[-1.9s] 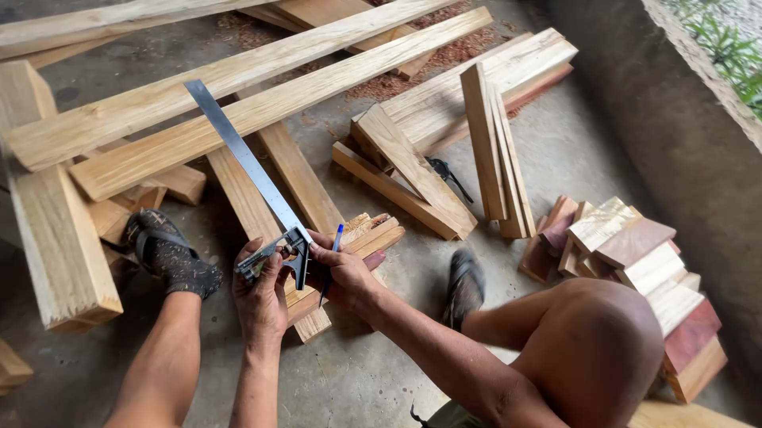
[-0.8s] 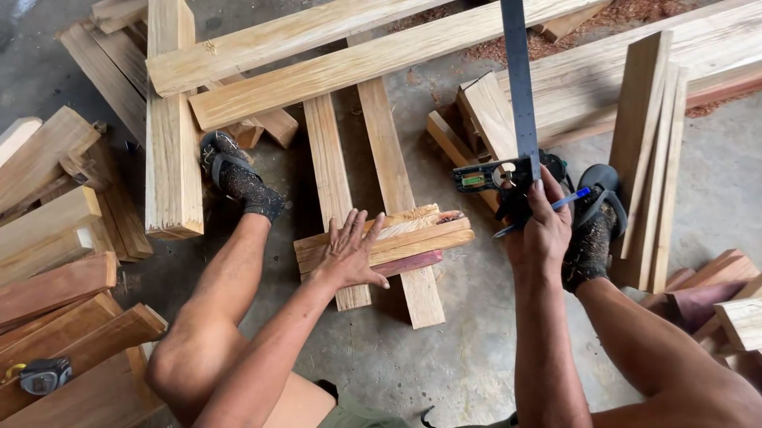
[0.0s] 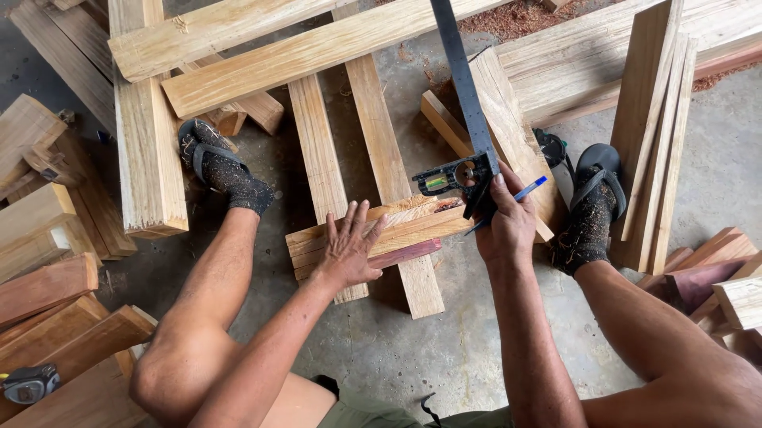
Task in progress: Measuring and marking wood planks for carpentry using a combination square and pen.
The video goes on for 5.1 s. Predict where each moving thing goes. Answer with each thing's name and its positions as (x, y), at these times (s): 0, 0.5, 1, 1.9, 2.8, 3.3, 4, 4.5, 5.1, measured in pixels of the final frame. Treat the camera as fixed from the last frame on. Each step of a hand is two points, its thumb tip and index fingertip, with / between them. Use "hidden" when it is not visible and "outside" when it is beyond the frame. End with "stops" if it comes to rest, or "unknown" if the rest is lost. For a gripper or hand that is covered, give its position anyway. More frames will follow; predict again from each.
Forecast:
combination square: (479, 126) (471, 126) (484, 130) (481, 139) (474, 140) (482, 146) (501, 141) (506, 148) (517, 166)
blue pen: (511, 202) (505, 201) (514, 209) (511, 211) (506, 213) (511, 218) (528, 214) (535, 223) (537, 240)
short dark red plank: (391, 257) (380, 281) (320, 361) stops
short pale plank with red knot: (387, 241) (387, 241) (387, 241) (388, 268) (387, 268) (390, 272) (400, 284) (368, 218) (392, 208)
left hand: (378, 277)/(386, 216) (375, 290)/(395, 277) (324, 315)/(331, 305) (362, 298)/(360, 285) (402, 283)/(388, 241) (384, 302)/(384, 257) (372, 267)/(411, 283) (334, 208)/(377, 223) (377, 244)/(367, 204)
right hand: (499, 177)/(494, 159) (494, 179)/(490, 162) (503, 183)/(499, 166) (500, 188)/(494, 171) (496, 189)/(490, 172) (501, 193)/(496, 176) (517, 189)/(514, 171) (524, 201)/(521, 183) (526, 219)/(524, 202)

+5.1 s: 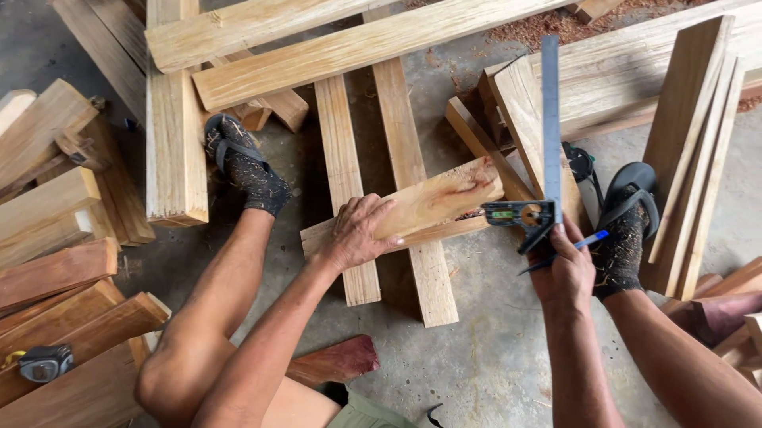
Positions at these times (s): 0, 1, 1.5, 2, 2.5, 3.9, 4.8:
combination square: (551, 171) (291, 199) (254, 193) (298, 202) (393, 210) (404, 199) (404, 192)
blue pen: (568, 250) (401, 274) (393, 235) (431, 251) (432, 282) (431, 267) (449, 253)
left hand: (400, 244)/(392, 203) (310, 215)/(315, 211) (274, 202)/(276, 192) (317, 214)/(318, 212) (393, 214)/(385, 209) (402, 239)/(411, 219) (400, 242)/(415, 227)
right hand: (557, 227)/(556, 209) (377, 268)/(379, 245) (380, 232)/(382, 221) (424, 229)/(410, 245) (422, 262)/(414, 251) (425, 245)/(417, 234) (437, 240)/(434, 241)

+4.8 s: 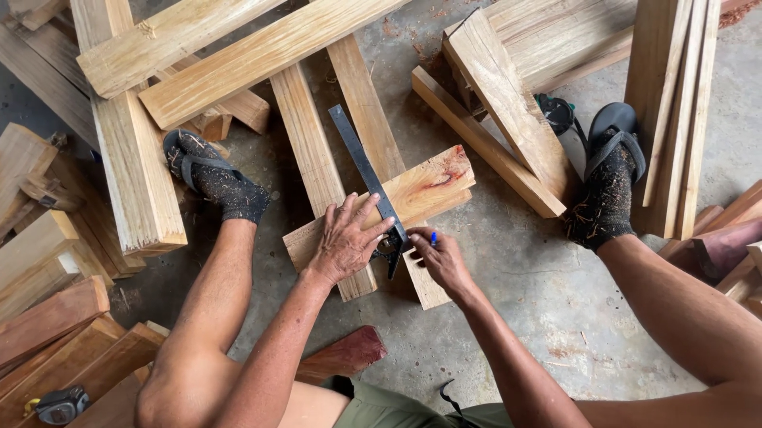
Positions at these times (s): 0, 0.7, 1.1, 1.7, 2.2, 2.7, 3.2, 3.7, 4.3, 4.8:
combination square: (374, 188) (374, 190) (373, 187) (375, 190) (378, 187) (380, 187) (384, 182) stops
blue pen: (431, 244) (426, 256) (426, 255) (421, 201) (416, 205) (427, 250) (431, 246) (433, 243) (451, 220) (418, 186)
left hand: (379, 241)/(392, 222) (377, 241)/(390, 222) (377, 239)/(390, 221) (383, 236)/(395, 220) (384, 236)/(397, 220) (382, 239)/(396, 221) (387, 234)/(402, 216) (390, 232)/(403, 215) (393, 232)/(405, 214) (400, 230)/(411, 216)
right hand: (416, 233)/(414, 233) (409, 238)/(401, 234) (409, 238)/(401, 236) (408, 197)/(406, 192) (410, 209)/(402, 200) (414, 236)/(404, 231) (417, 229)/(410, 224) (420, 227)/(411, 218) (436, 214)/(439, 218) (417, 190)/(409, 183)

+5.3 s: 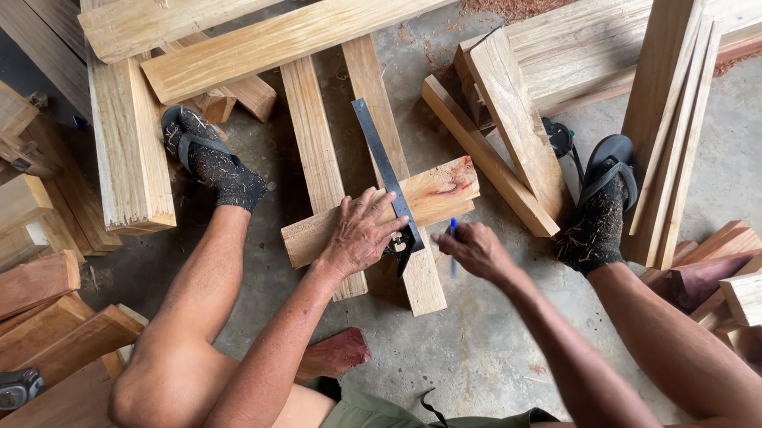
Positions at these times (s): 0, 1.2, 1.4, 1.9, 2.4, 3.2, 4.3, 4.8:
combination square: (393, 185) (299, 213) (323, 215) (324, 211) (326, 197) (323, 200) (326, 188) (323, 198)
blue pen: (452, 241) (394, 203) (382, 254) (391, 246) (394, 241) (397, 240) (302, 220) (289, 192)
left hand: (395, 234)/(406, 220) (318, 240)/(325, 243) (341, 233)/(347, 241) (379, 272)/(374, 221) (381, 233)/(383, 198) (381, 238)/(378, 201) (381, 235)/(383, 215) (384, 235)/(386, 201)
right hand: (435, 252)/(448, 259) (385, 236)/(379, 189) (382, 273)/(372, 238) (387, 256)/(379, 230) (385, 254)/(380, 226) (387, 251)/(381, 225) (294, 227)/(297, 216) (282, 198)/(283, 186)

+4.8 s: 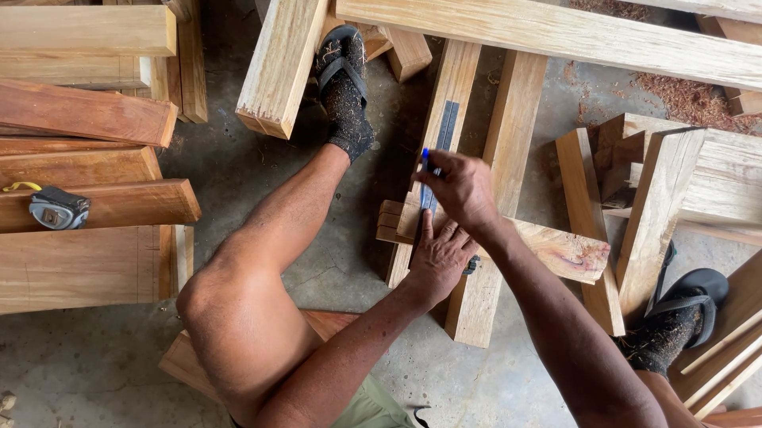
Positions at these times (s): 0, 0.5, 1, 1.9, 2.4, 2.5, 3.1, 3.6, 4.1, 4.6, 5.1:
combination square: (429, 193) (432, 189) (428, 195) (425, 193) (427, 193) (424, 196) (428, 196) (462, 203) (542, 240) (679, 274) (630, 257)
blue pen: (424, 174) (492, 250) (470, 271) (470, 270) (505, 238) (467, 213) (419, 185) (547, 263) (514, 314) (650, 351) (614, 336)
short pale plank with red knot: (506, 239) (506, 239) (506, 239) (506, 239) (506, 239) (506, 239) (506, 239) (506, 239) (506, 239) (485, 233) (425, 221)
left hand: (466, 256)/(486, 227) (462, 253)/(483, 225) (456, 251)/(474, 223) (451, 255)/(472, 223) (454, 246)/(475, 222) (454, 252)/(472, 229) (462, 254)/(480, 228) (504, 257)/(485, 227) (521, 295)/(510, 233) (508, 271)/(524, 201) (418, 221)/(420, 227)
right hand: (415, 176)/(420, 165) (478, 249)/(484, 250) (458, 276)/(469, 254) (456, 274)/(464, 247) (499, 226)/(487, 226) (470, 202)/(459, 203) (415, 180)/(417, 173) (533, 241)/(518, 242) (522, 289)/(513, 271) (654, 325)/(657, 302) (614, 310)/(611, 289)

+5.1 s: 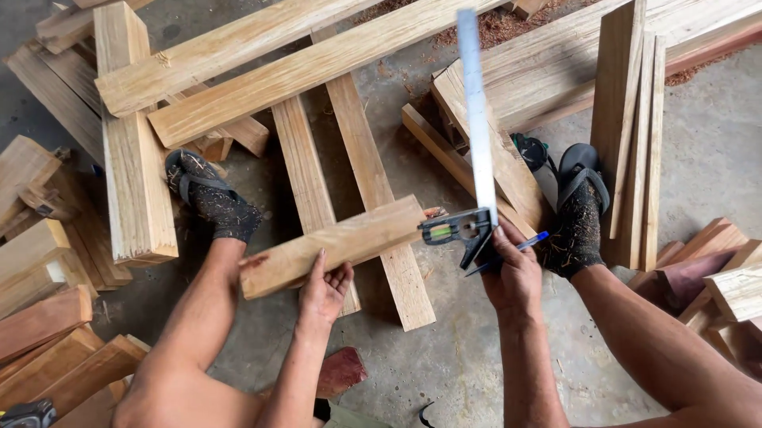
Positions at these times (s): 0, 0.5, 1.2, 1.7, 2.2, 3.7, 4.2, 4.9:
combination square: (483, 181) (391, 217) (396, 208) stops
blue pen: (512, 251) (437, 278) (435, 272) (436, 271) (437, 269) (446, 242) (434, 213) (430, 216)
left hand: (321, 253)/(331, 255) (386, 255)/(366, 223) (400, 246)/(403, 224) (402, 246)/(403, 224) stops
right hand: (498, 231)/(490, 214) (423, 265)/(416, 256) (422, 256)/(414, 244) (423, 256)/(416, 243) (423, 255)/(416, 243) (430, 238)/(429, 230) (422, 211)/(422, 201) (419, 214)/(418, 205)

